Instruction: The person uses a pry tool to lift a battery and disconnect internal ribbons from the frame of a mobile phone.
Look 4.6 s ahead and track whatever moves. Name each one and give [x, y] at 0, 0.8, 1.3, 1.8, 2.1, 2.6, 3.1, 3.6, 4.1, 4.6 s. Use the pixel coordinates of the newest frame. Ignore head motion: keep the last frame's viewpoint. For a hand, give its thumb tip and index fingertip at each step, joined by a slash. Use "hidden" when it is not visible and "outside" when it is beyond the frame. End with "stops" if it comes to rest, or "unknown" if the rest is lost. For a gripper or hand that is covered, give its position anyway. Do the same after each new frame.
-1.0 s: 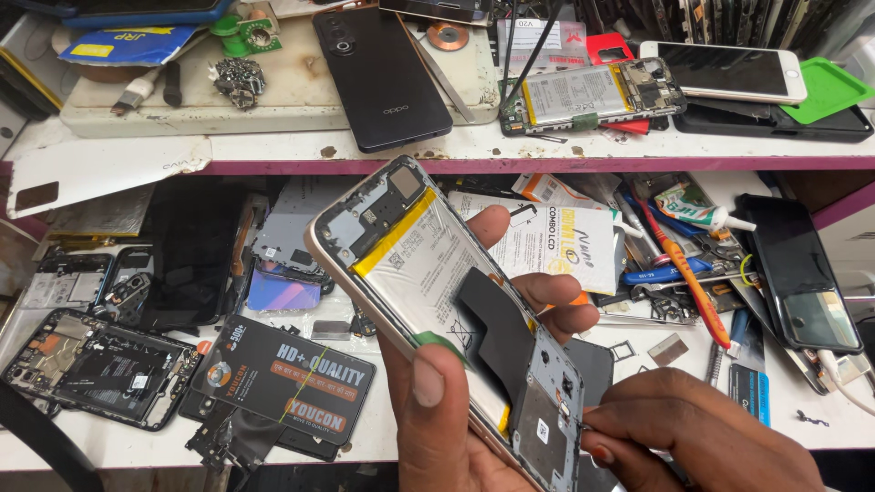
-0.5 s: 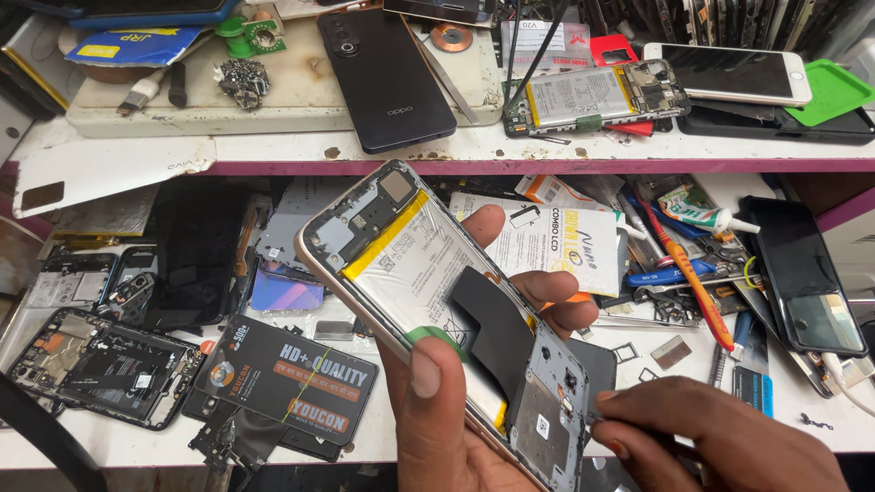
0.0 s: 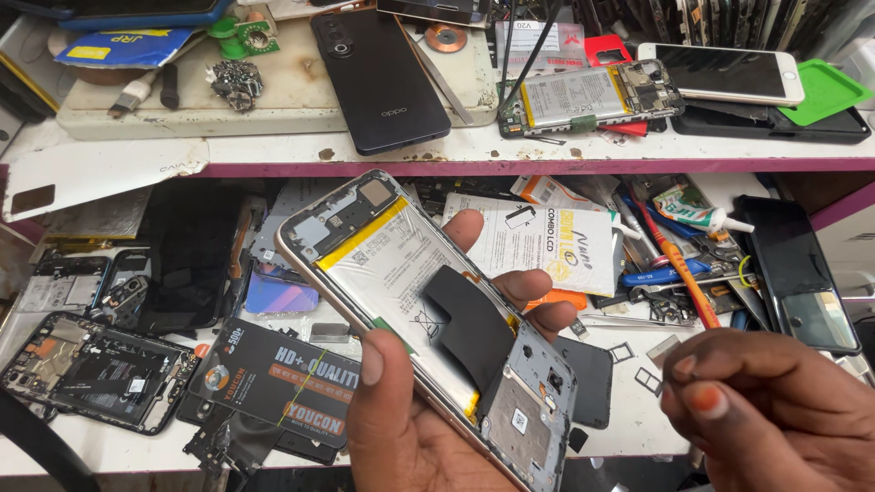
opened phone with exposed battery: [428, 335] [444, 335] [444, 335] [462, 331] [492, 331] [466, 325] [465, 329] [359, 308] [446, 322] [323, 317]
thin metal pry tool: hidden hidden hidden [776, 340] [674, 362] [651, 385] [630, 406] [587, 372] [627, 414] [528, 352]
left hand: [360, 334]/[454, 244] [383, 324]/[466, 246] [389, 325]/[456, 246] [399, 309]/[475, 236] [438, 301]/[528, 249] [415, 304]/[504, 255] [398, 296]/[505, 244] [263, 292]/[331, 188] [375, 285]/[502, 241] [191, 292]/[259, 190]
right hand: [703, 387]/[701, 373] [723, 403]/[696, 382] [724, 437]/[706, 430] [836, 338]/[824, 338] [722, 389]/[722, 381] [598, 437]/[616, 421] [634, 439]/[671, 402] [721, 418]/[755, 327] [651, 459]/[666, 388] [768, 415]/[775, 325]

